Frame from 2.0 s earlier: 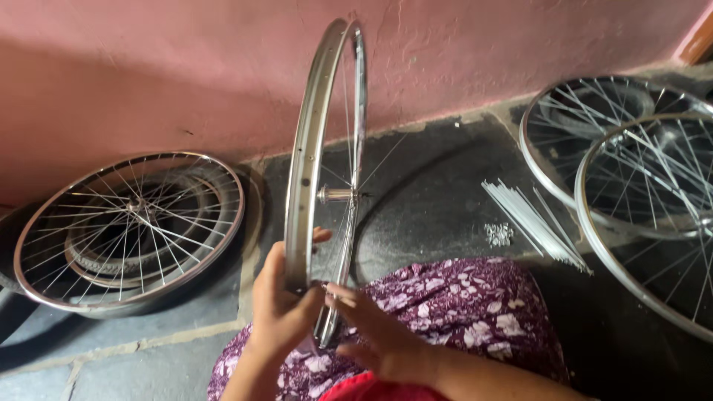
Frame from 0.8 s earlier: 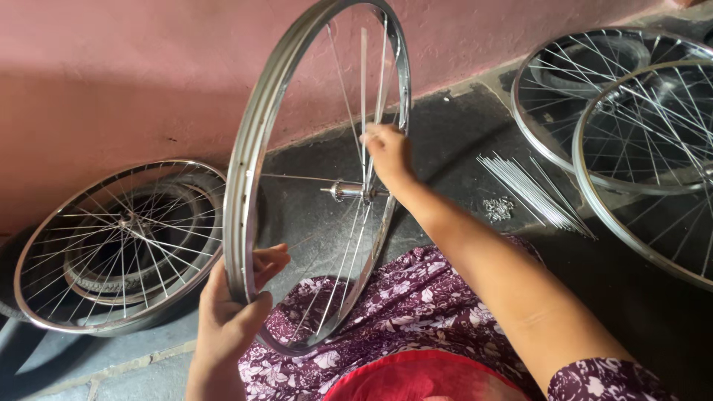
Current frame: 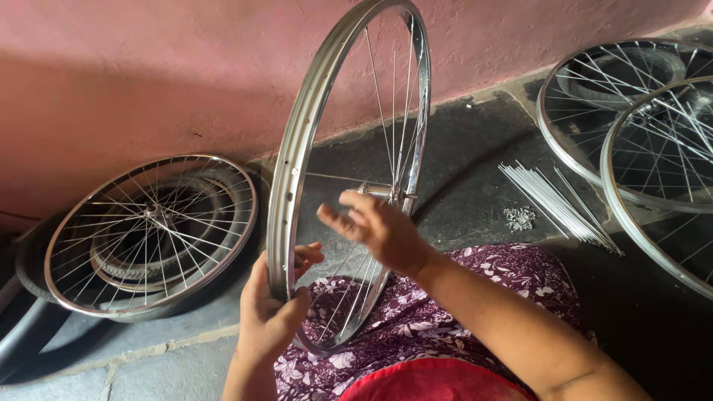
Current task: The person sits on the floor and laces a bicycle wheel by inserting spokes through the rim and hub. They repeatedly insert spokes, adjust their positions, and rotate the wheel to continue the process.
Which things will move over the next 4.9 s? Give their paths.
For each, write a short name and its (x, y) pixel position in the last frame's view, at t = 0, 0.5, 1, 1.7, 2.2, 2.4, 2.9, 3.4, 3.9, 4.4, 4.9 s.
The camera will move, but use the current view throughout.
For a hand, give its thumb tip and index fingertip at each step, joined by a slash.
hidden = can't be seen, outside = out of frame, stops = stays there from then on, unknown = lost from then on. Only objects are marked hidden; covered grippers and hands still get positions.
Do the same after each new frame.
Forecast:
partly laced silver bicycle wheel: (352, 184) (350, 175) (351, 167) (336, 179) (301, 188) (293, 193) (299, 189) (338, 178) (363, 169) stops
left hand: (301, 294)/(301, 256) (303, 287)/(304, 255) (337, 299)/(331, 283) (296, 282)/(307, 222) (274, 312)/(273, 271) (251, 324)/(259, 289) (260, 324)/(275, 304) (336, 294)/(331, 241) (432, 246)/(414, 229) (403, 223)/(411, 215) (402, 231)/(409, 238)
right hand: (344, 217)/(323, 208) (361, 177)/(363, 166) (358, 181)/(357, 174) (339, 217)/(335, 211) (490, 209)/(488, 198) (543, 229)/(536, 223) (530, 214)/(533, 218) (516, 213)/(515, 211) (418, 325)/(406, 309) (414, 318)/(410, 311) (419, 335)/(416, 327)

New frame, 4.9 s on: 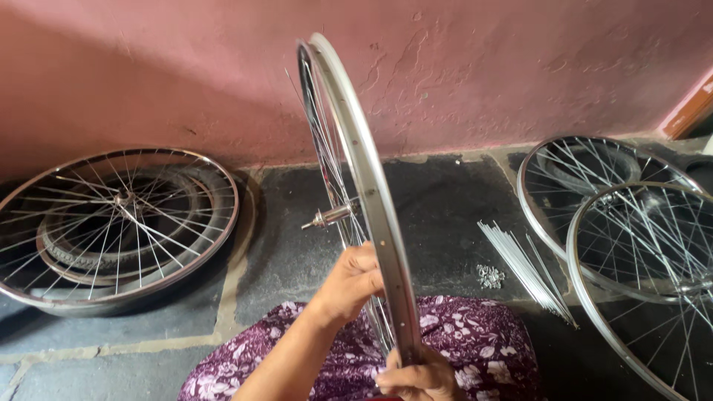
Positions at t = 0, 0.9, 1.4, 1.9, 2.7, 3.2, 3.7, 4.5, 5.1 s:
left hand: (387, 276)/(392, 285) (383, 246)/(388, 258) (383, 235)/(389, 234) (378, 232)/(386, 226) (371, 223)/(381, 222) (373, 223)/(381, 226) (381, 222)/(389, 226) (385, 220)/(395, 217) (385, 222)/(395, 221)
right hand: (383, 390)/(382, 381) (381, 360)/(377, 352) (424, 258)/(420, 243) (392, 239)/(388, 225) (378, 236)/(378, 220) (379, 236)/(382, 221) (388, 234)/(387, 217) (393, 233)/(394, 217) (400, 247)/(393, 220)

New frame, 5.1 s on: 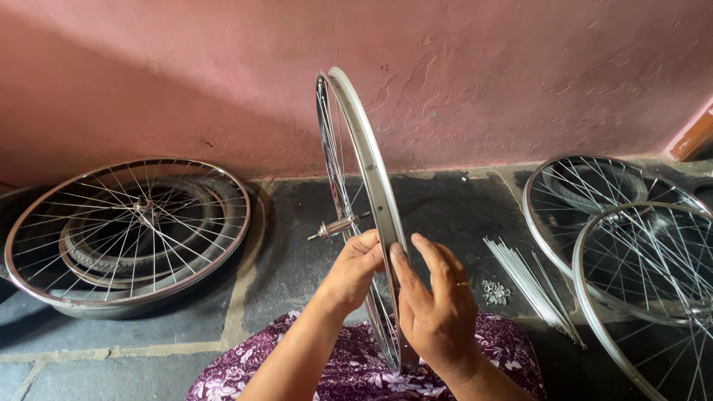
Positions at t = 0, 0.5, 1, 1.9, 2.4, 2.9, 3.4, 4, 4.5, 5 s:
partly laced silver bicycle wheel: (363, 221) (365, 220) (363, 222) (361, 223) (354, 219) (305, 210) (328, 207) (342, 206) stops
left hand: (388, 245)/(398, 244) (386, 252)/(396, 242) (383, 256)/(391, 241) (380, 254)/(388, 247) (367, 267)/(361, 223) (247, 284)/(249, 224) (251, 285)/(264, 226) (279, 288)/(297, 233) (284, 292)/(299, 235) (282, 293)/(290, 236)
right hand: (402, 271)/(394, 244) (404, 361)/(430, 309) (385, 381)/(390, 327) (382, 380)/(386, 327) (374, 380)/(375, 338) (369, 305)/(364, 299) (358, 210)/(365, 211) (369, 205)/(379, 208) (368, 221)/(371, 212) (354, 219)/(346, 204)

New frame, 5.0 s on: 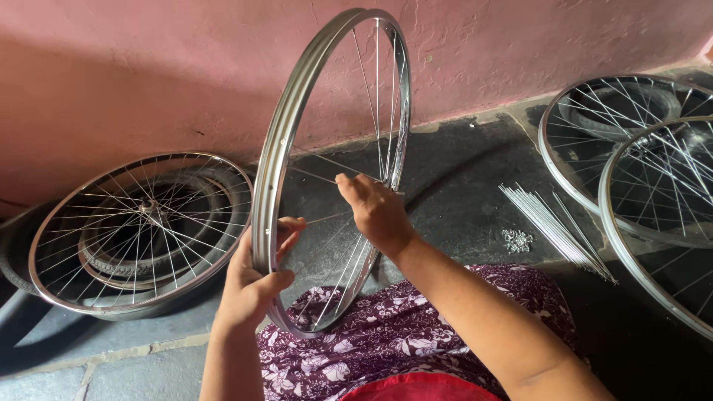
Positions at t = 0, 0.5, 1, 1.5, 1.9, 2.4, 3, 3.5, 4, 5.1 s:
partly laced silver bicycle wheel: (334, 178) (339, 176) (342, 175) (337, 190) (320, 197) (300, 191) (306, 186) (346, 181) (363, 190) (363, 186)
left hand: (286, 278)/(285, 220) (293, 284)/(297, 230) (309, 297)/(302, 255) (308, 223)/(316, 182) (276, 310)/(282, 276) (233, 291)/(245, 247) (238, 301)/(248, 258) (372, 257)/(370, 232) (378, 254)/(403, 234) (401, 213)/(409, 215)
right hand: (353, 190)/(342, 176) (348, 171)/(365, 177) (356, 164)/(352, 161) (334, 207)/(331, 201) (437, 199)/(435, 194) (527, 240)/(529, 241) (525, 242)/(532, 239) (454, 272)/(450, 274) (418, 334)/(412, 330) (462, 287)/(459, 280)

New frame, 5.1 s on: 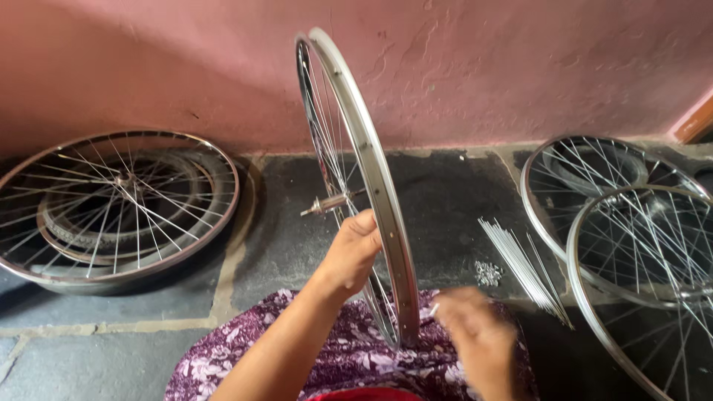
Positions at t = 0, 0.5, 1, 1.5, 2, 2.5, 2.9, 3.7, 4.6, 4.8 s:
partly laced silver bicycle wheel: (356, 195) (358, 195) (358, 194) (360, 194) (362, 192) (351, 190) (363, 190) (342, 192) stops
small metal spoke nipple: (435, 307) (400, 236) hidden hidden hidden hidden hidden hidden hidden hidden
left hand: (390, 228)/(397, 232) (392, 228)/(400, 226) (393, 226)/(403, 227) (396, 237)/(402, 228) (390, 240)/(400, 228) (378, 249)/(386, 249) (388, 249)/(394, 250) (383, 257)/(388, 250) (384, 248)/(395, 252) (384, 248)/(394, 249)
right hand: (437, 312)/(435, 304) (411, 245)/(408, 231) (406, 236)/(407, 224) (409, 257)/(404, 237) (406, 259)/(409, 241) (381, 296)/(390, 261) (388, 311)/(404, 261) (386, 307)/(424, 270) (388, 312)/(430, 273) (388, 312)/(430, 274)

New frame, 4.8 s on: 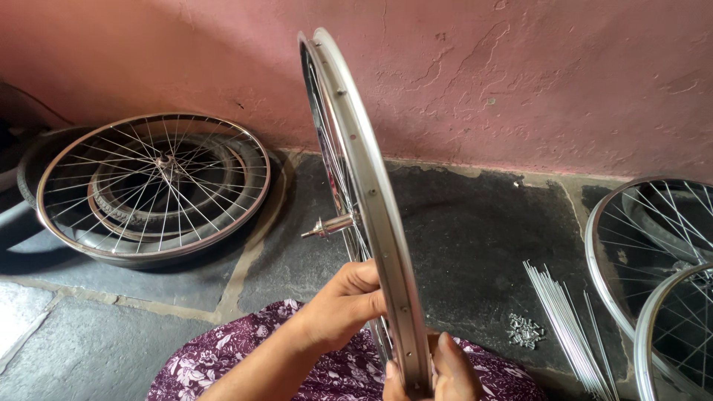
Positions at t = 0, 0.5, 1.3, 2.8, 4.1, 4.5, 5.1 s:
partly laced silver bicycle wheel: (361, 218) (367, 218) (364, 217) (309, 186) (372, 248) (379, 255) (382, 251)
left hand: (394, 296)/(408, 298) (406, 296)/(414, 316) (398, 296)/(412, 309) (248, 190)/(248, 144) (285, 272)/(278, 254) (296, 308)/(291, 307) (275, 283)/(289, 301)
right hand: (392, 363)/(448, 335) (397, 366)/(456, 338) (392, 364)/(455, 336) (344, 305)/(356, 298) (469, 305)/(474, 308) (477, 308)/(503, 318) (491, 281)/(492, 304)

